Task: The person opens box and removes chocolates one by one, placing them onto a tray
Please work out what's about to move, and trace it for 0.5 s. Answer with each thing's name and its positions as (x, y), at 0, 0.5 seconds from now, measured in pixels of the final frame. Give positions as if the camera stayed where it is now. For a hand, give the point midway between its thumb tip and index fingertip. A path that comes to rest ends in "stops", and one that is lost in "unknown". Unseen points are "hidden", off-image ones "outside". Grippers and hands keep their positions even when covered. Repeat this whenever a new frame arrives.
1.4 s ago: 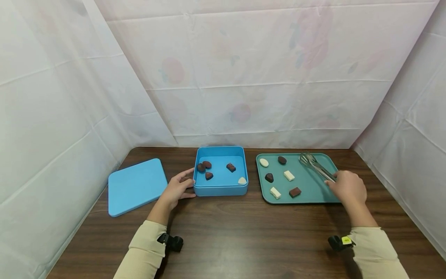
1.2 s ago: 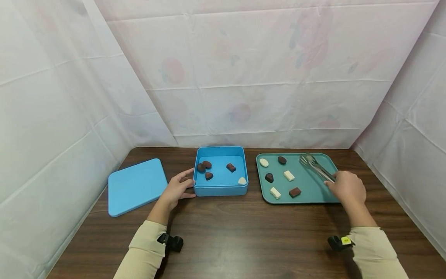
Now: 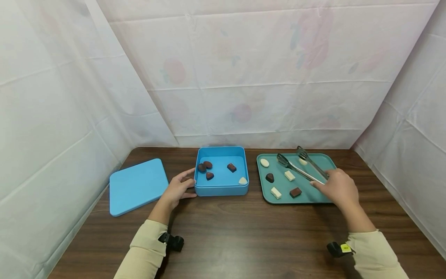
metal tongs: (305, 172) (295, 172)
right hand: (314, 180) (305, 179)

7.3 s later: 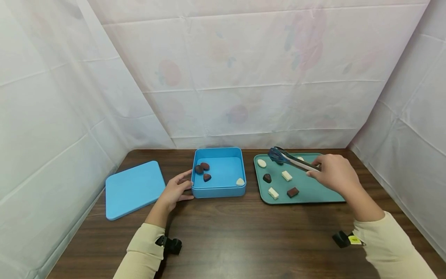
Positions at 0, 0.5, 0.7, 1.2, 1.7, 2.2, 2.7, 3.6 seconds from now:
metal tongs: (294, 160) (310, 167) (316, 170) (326, 175) (327, 179) (326, 180) (319, 175) (287, 172)
dark rectangular chocolate: (276, 154) (294, 160) (299, 163) (308, 168) (310, 174) (306, 175) stops
right hand: (304, 172) (323, 179) (328, 183) (339, 189) (339, 193) (339, 192) (332, 184) (301, 175)

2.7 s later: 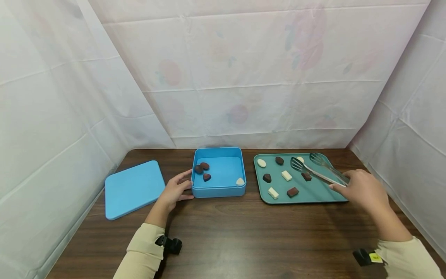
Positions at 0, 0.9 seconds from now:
metal tongs: (319, 175) (287, 172)
right hand: (332, 184) (301, 175)

